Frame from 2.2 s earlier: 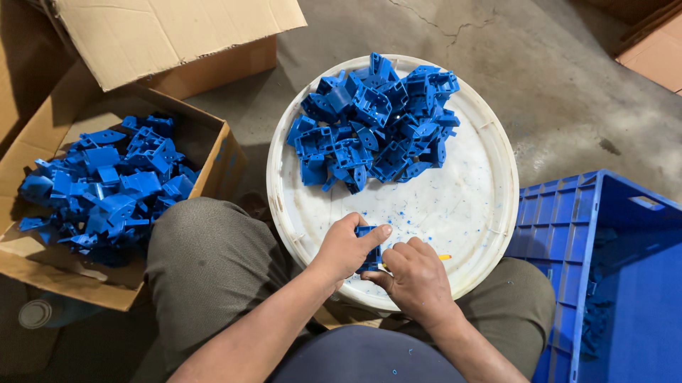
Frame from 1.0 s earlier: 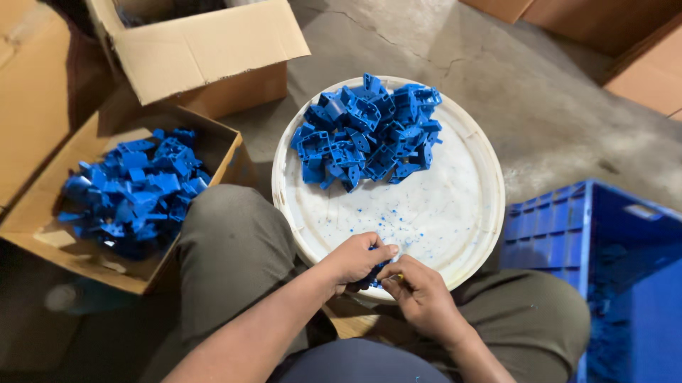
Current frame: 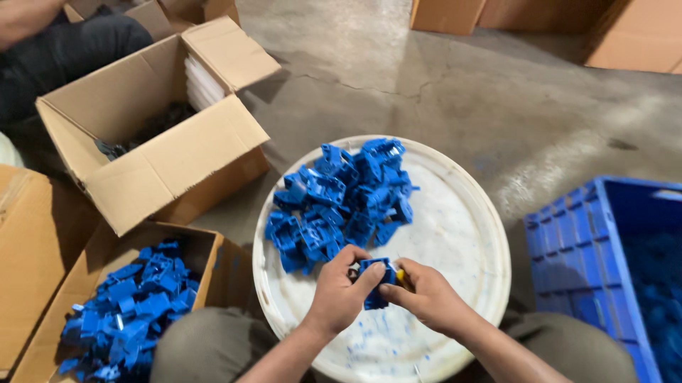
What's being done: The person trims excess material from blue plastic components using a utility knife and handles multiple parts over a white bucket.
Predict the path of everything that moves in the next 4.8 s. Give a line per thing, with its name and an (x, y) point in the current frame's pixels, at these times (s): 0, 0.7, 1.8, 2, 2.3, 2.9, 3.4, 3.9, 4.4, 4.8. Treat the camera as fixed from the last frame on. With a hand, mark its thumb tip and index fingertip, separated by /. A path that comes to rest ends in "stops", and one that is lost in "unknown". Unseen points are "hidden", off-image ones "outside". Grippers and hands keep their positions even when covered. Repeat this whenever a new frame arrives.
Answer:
blue plastic component: (375, 283) (333, 246) (345, 250) stops
yellow utility knife: (403, 277) (417, 278) (372, 267) (367, 270) (368, 272) (368, 262) (363, 266) (369, 260) (365, 270) (363, 270)
left hand: (381, 265)/(373, 266) (319, 223)/(325, 234) (335, 226)/(333, 231) (337, 227)/(335, 231) (333, 226)/(333, 230) (329, 225)/(330, 234) stops
right hand: (380, 289)/(386, 283) (415, 269)/(396, 256) (381, 278)/(369, 262) (376, 284)/(365, 270) (377, 283)/(363, 273) (378, 279)/(368, 256) (376, 286)/(366, 261) (380, 276)/(371, 255) (372, 286)/(366, 263) (371, 287)/(366, 265)

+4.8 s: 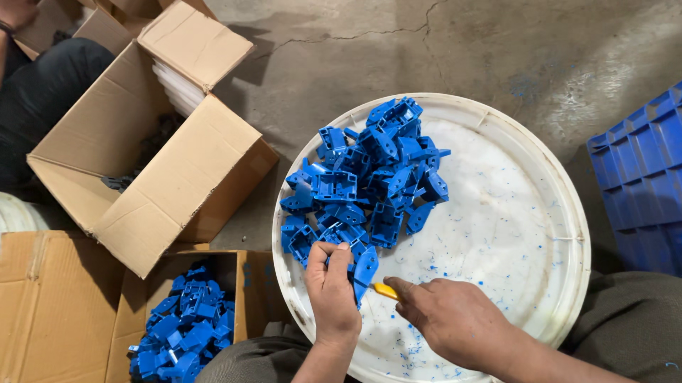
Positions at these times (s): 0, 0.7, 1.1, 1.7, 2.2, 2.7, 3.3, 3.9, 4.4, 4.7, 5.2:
yellow utility knife: (387, 290) (390, 290) (390, 279) (391, 283) (400, 271) (392, 285) (389, 295) (390, 292) (388, 290) (389, 296) (387, 297)
left hand: (342, 249)/(343, 260) (341, 244)/(341, 258) (341, 246)/(342, 259) (342, 251)/(342, 258) (353, 252)/(348, 238) (353, 254)/(347, 255) (354, 259)/(349, 257) (353, 259)/(350, 257) (355, 257)/(348, 257) (358, 260)/(352, 260) (354, 253)/(348, 256)
right hand: (399, 311)/(390, 281) (400, 306)/(392, 281) (402, 295)/(394, 271) (402, 299)/(397, 279) (407, 288)/(397, 262) (407, 304)/(398, 283) (406, 313)/(396, 297) (406, 311)/(397, 293) (406, 310)/(392, 285) (407, 316)/(396, 293) (404, 317)/(392, 290)

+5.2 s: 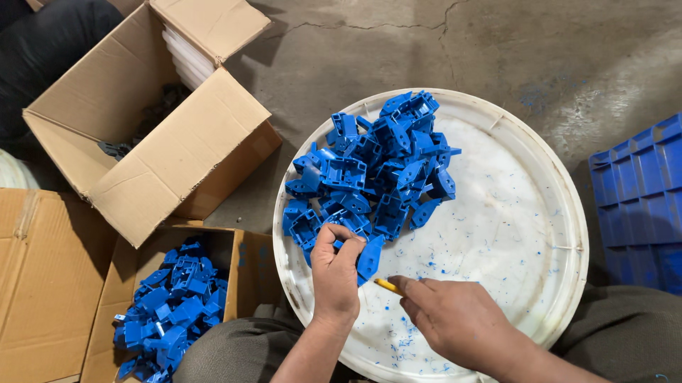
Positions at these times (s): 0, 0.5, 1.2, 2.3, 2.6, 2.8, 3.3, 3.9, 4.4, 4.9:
blue plastic component: (368, 259) (378, 255) (390, 262) (377, 279) (377, 279) (379, 275) (383, 267) (373, 262) (380, 270) (383, 270)
yellow utility knife: (389, 286) (424, 269) (427, 247) (400, 288) (401, 288) (404, 280) (407, 274) (411, 257) (411, 274) (410, 273)
left hand: (360, 240)/(353, 242) (373, 248)/(365, 256) (374, 241)/(377, 236) (397, 322)/(393, 267) (404, 319)/(396, 267) (413, 303)/(399, 264) (419, 295)/(401, 259) (412, 277)/(386, 244) (410, 297)/(396, 255) (415, 299)/(398, 255)
right hand: (405, 307)/(394, 281) (443, 288)/(438, 273) (418, 262)/(429, 276) (408, 297)/(410, 283) (412, 297)/(411, 282) (418, 292)/(412, 272) (420, 287)/(409, 264) (422, 269)/(412, 271) (422, 281)/(419, 271) (420, 280)/(415, 265)

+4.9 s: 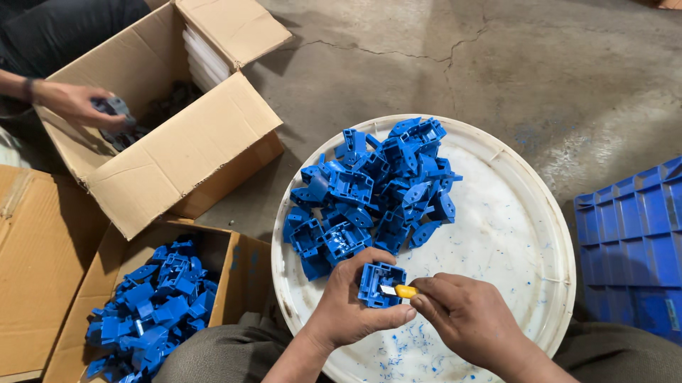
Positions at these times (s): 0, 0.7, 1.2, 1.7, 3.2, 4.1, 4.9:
yellow utility knife: (406, 292) (412, 287) (409, 287) (408, 287) (403, 283) (405, 284) (407, 276)
left hand: (412, 316)/(397, 272) (396, 298)/(388, 265) (397, 300)/(390, 266) (397, 301)/(392, 267) (409, 302)/(394, 273) (423, 305)/(396, 267) (415, 291)/(396, 266)
right hand: (416, 299)/(410, 284) (420, 290)/(418, 289) (416, 290)/(415, 288) (415, 290)/(415, 288) (414, 297)/(406, 270) (416, 283)/(415, 296) (414, 279)/(416, 304)

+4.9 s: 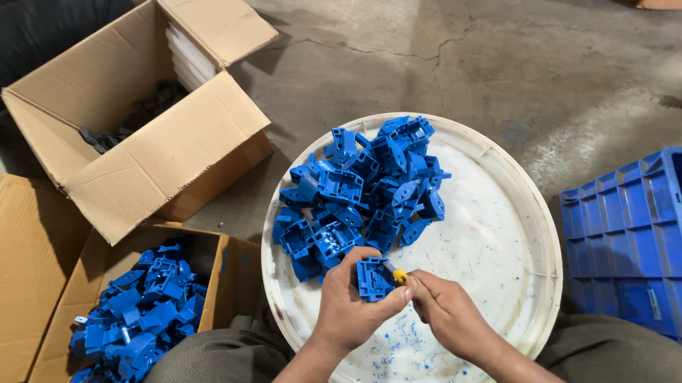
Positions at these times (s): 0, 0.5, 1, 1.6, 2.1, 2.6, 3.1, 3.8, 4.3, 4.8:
blue plastic component: (375, 279) (374, 283) (374, 286) (375, 286) (374, 287) (379, 294) (376, 296) (375, 298) (375, 296) (374, 290)
yellow utility knife: (401, 277) (401, 285) (400, 287) (400, 287) (398, 289) (396, 297) (398, 299) (397, 304) (394, 304) (402, 294)
left hand: (409, 291)/(389, 267) (403, 303)/(387, 264) (404, 304)/(389, 270) (403, 304)/(389, 271) (401, 305)/(388, 272) (399, 313)/(390, 277) (393, 319)/(389, 283) (389, 327)/(391, 286) (394, 326)/(392, 284) (396, 315)/(389, 274)
right hand: (408, 279)/(409, 304) (409, 294)/(403, 277) (406, 296)/(404, 277) (405, 296)/(404, 278) (406, 300)/(402, 281) (402, 303)/(406, 304) (405, 304)/(405, 308) (406, 318)/(405, 297) (403, 317)/(403, 296) (409, 301)/(405, 294)

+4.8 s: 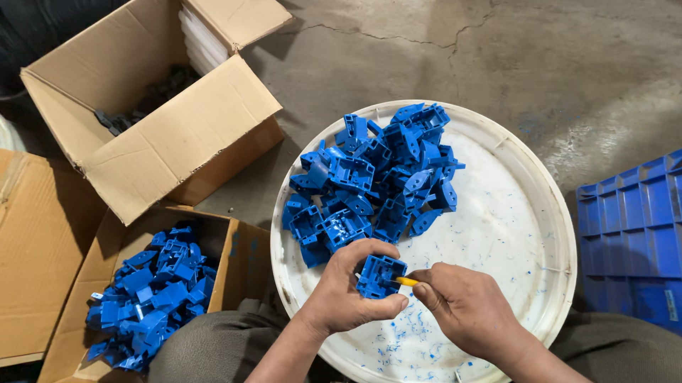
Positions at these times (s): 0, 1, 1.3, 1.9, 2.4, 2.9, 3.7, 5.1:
blue plastic component: (380, 277) (379, 265) (382, 269) (393, 273) (408, 251) (371, 270) (388, 292) (384, 282)
yellow utility knife: (408, 282) (413, 270) (403, 275) (423, 275) (461, 252) (424, 261) (421, 284) (418, 287)
left hand: (401, 302)/(396, 262) (391, 285)/(385, 240) (391, 287)/(389, 242) (384, 292)/(390, 248) (399, 265)/(378, 226) (367, 240)/(382, 242) (390, 258)/(397, 262) (394, 271)/(382, 253)
right hand: (415, 290)/(411, 282) (423, 273)/(419, 267) (414, 278)/(412, 272) (405, 294)/(405, 253) (441, 259)/(432, 239) (425, 277)/(414, 248) (394, 296)/(424, 291) (388, 304)/(424, 301)

